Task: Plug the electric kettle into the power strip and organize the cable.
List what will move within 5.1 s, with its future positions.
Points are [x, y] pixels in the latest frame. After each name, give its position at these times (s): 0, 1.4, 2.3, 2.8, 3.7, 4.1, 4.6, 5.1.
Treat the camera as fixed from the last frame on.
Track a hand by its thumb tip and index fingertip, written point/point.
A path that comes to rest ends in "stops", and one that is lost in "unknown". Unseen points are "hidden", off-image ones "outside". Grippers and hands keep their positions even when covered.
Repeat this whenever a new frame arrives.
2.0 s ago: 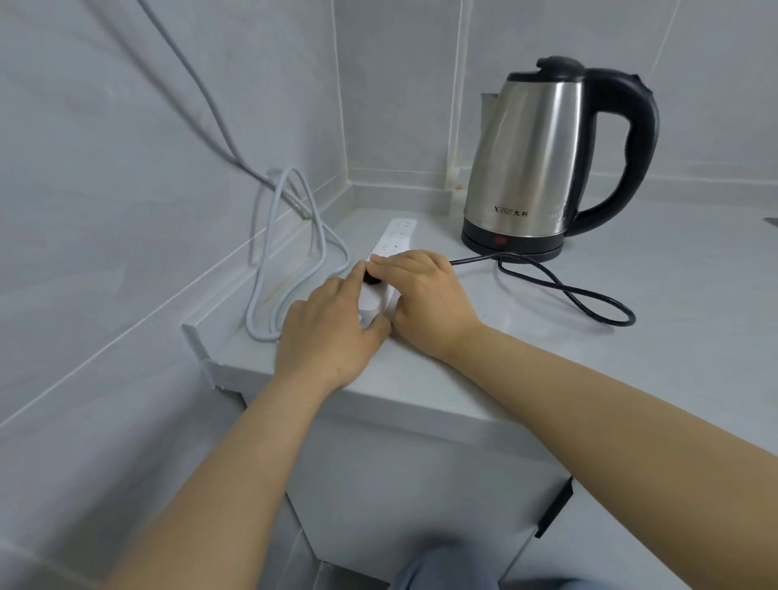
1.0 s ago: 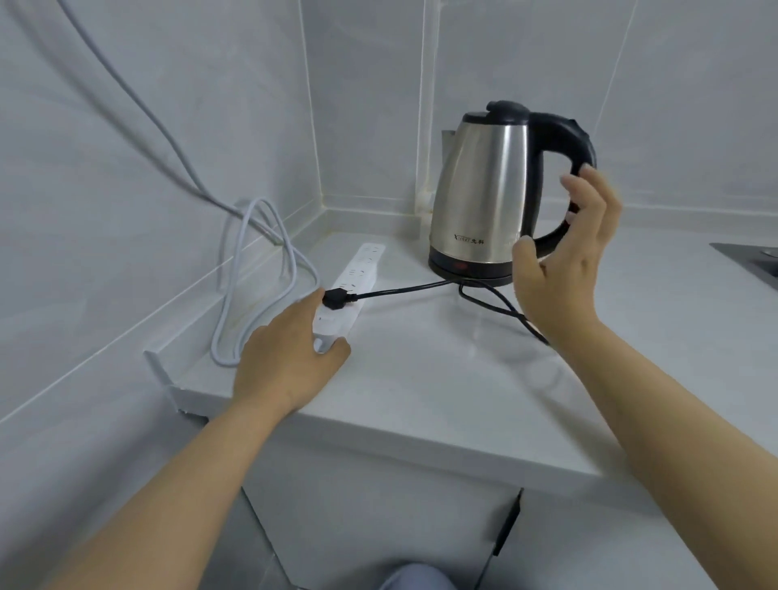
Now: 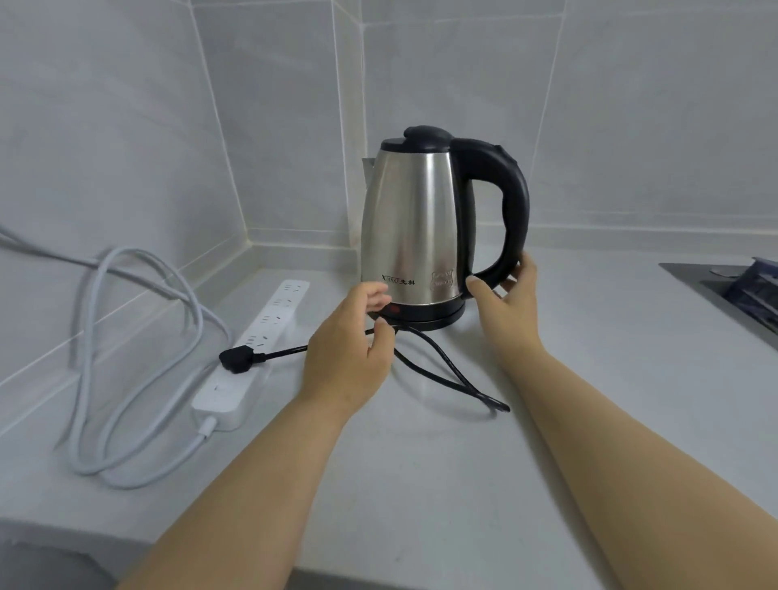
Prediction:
stainless steel electric kettle: [422, 230] [430, 253] [430, 253] [430, 253] [427, 241] [412, 239] [368, 236] [360, 232]
black power cord with plug: [428, 353] [424, 385] [322, 414] [320, 431] [338, 366] [314, 351] [291, 344] [288, 341]
left hand: [379, 320]/[389, 288] [378, 353]/[359, 371] [270, 384]/[300, 325] [293, 363]/[307, 293] [332, 402]/[302, 349] [292, 383]/[267, 323] [292, 399]/[260, 313] [285, 400]/[264, 313]
right hand: [473, 279]/[511, 250] [486, 378]/[494, 360] [381, 577]/[353, 447] [340, 496]/[300, 406] [492, 261]/[462, 277] [407, 307]/[456, 266] [388, 308]/[415, 264] [363, 288]/[396, 252]

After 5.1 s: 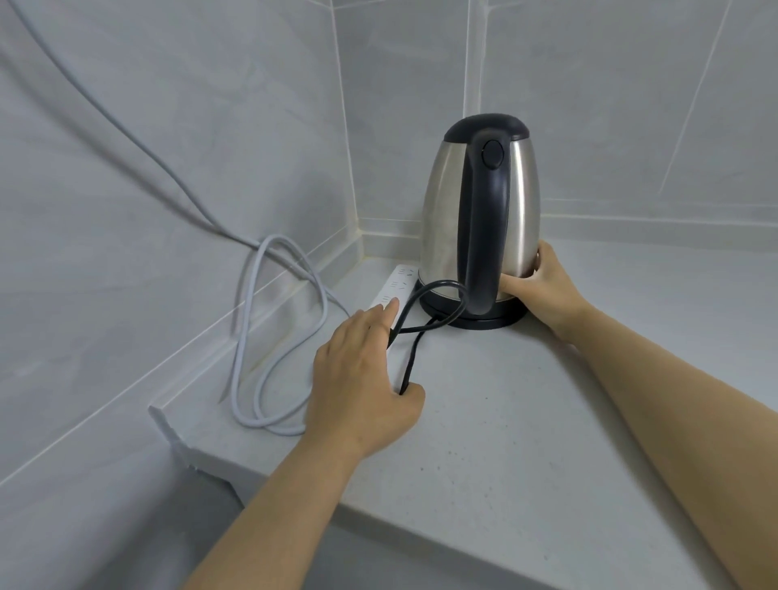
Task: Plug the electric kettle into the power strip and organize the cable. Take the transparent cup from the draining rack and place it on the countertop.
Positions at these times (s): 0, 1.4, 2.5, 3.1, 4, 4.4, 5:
stainless steel electric kettle: [481, 223] [474, 256] [476, 248] [475, 247] [474, 254] [471, 254] [479, 288]
black power cord with plug: [416, 326] [392, 335] [378, 360] [374, 357] [371, 370] [357, 364] [357, 364]
left hand: [411, 381]/[394, 297] [401, 298]/[406, 290] [341, 398]/[390, 424] [339, 379]/[335, 327] [380, 371]/[357, 315] [326, 321]/[336, 312] [536, 393]/[534, 398]
right hand: [481, 279]/[514, 244] [466, 327]/[522, 268] [452, 355]/[459, 326] [457, 352]/[466, 325] [457, 356]/[459, 328] [473, 359]/[484, 324] [627, 430]/[675, 410]

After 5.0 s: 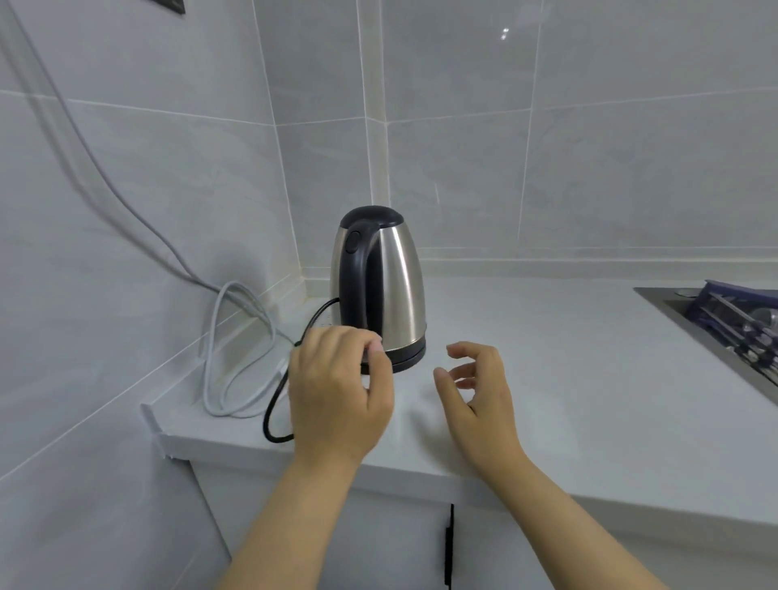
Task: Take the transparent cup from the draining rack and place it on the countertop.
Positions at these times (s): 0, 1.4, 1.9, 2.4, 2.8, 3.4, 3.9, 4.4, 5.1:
transparent cup with frosted top: hidden hidden outside outside outside [761, 270] [581, 271] [492, 297] [494, 316]
left hand: [367, 342]/[375, 350] [714, 350]/[727, 342] [710, 347]/[725, 345] [707, 346]/[722, 345] [699, 346]/[714, 345] [619, 313]/[627, 309] [499, 355]/[505, 343] [478, 366]/[494, 365] [478, 362]/[494, 363]
right hand: [438, 372]/[448, 353] outside outside outside outside [746, 279]/outside [570, 278]/[604, 220] [483, 296]/[523, 263] [484, 312]/[524, 291]

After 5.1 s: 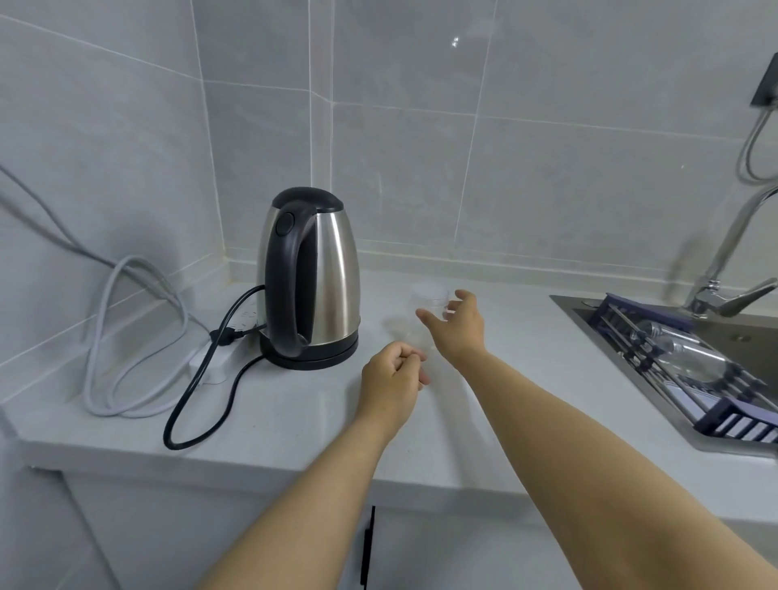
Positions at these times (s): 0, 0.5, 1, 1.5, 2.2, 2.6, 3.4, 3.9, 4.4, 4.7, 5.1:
transparent cup: [690, 358] [690, 358] [690, 358] [690, 358] [677, 349] [671, 351] [680, 305] [596, 294] [477, 317] [433, 326] [424, 346]
left hand: [410, 360]/[425, 362] [398, 352]/[412, 350] [488, 340]/[507, 340] [561, 350]/[576, 350] [559, 331]/[576, 329] [560, 331]/[578, 329] [558, 335]/[573, 329] [509, 330]/[524, 324] [445, 321]/[439, 306] [433, 344]/[401, 302] [429, 360]/[392, 316]
right hand: [419, 309]/[458, 291] [464, 308]/[501, 286] [602, 308]/[625, 287] [695, 343]/[709, 322] [691, 366]/[683, 329] [684, 365]/[673, 328] [669, 310]/[703, 272] [585, 290]/[627, 252] [468, 314]/[511, 273] [424, 326]/[465, 283] [415, 343]/[451, 299]

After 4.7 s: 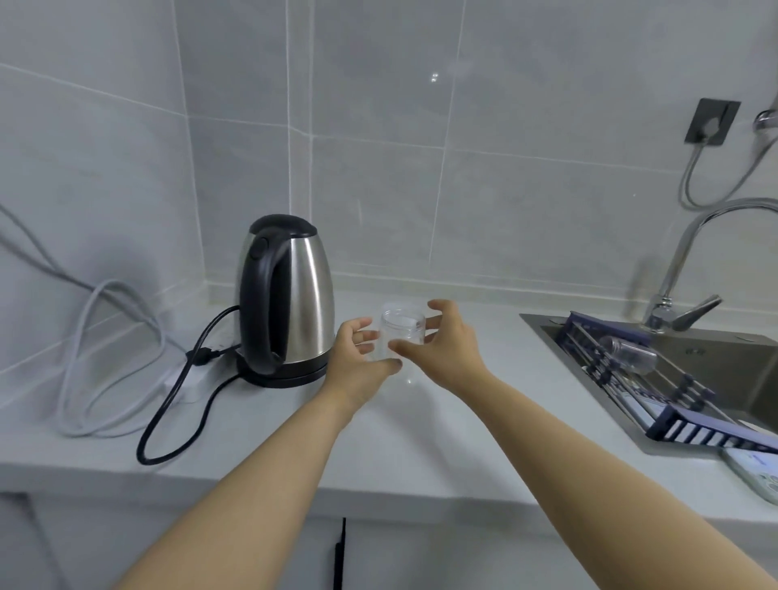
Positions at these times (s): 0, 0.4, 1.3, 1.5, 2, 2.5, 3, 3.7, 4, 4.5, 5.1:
transparent cup: [402, 343] [394, 362] [400, 363] stops
transparent cup: [628, 355] [628, 355] [628, 355] [628, 355] [621, 351] [616, 347] [608, 349] [645, 337] [641, 326] [577, 322] [470, 342]
left hand: [401, 359]/[371, 320] [398, 374]/[363, 334] [442, 363]/[449, 340] [488, 376]/[497, 355] [580, 369]/[593, 358] [595, 355]/[607, 352] [591, 353]/[605, 351] [589, 358]/[598, 358] [574, 358]/[579, 348] [533, 346]/[525, 325] [455, 352]/[441, 324]
right hand: [392, 342]/[430, 301] [384, 358]/[418, 316] [470, 341]/[481, 313] [521, 349]/[524, 329] [613, 343]/[610, 329] [617, 354]/[618, 334] [603, 355]/[609, 331] [630, 341]/[652, 315] [628, 329]/[649, 299] [560, 324]/[589, 286] [457, 319]/[500, 284]

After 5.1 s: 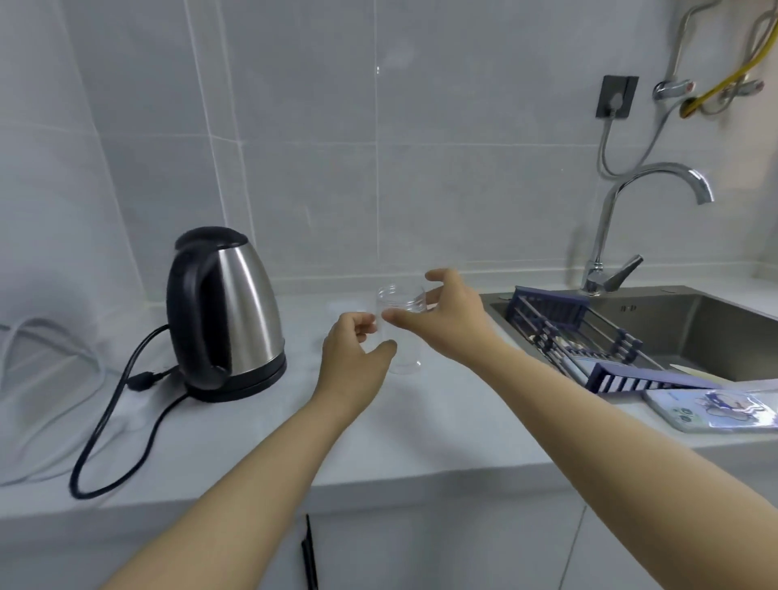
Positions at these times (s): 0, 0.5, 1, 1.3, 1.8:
transparent cup: [402, 328] [352, 376] [344, 392] stops
left hand: [390, 340]/[375, 316] [348, 381]/[331, 355] [334, 394]/[325, 371] [339, 402]/[317, 372] [322, 407]/[308, 376]
right hand: [384, 309]/[426, 270] [339, 358]/[382, 312] [328, 375]/[374, 326] [332, 383]/[374, 336] [340, 389]/[379, 347]

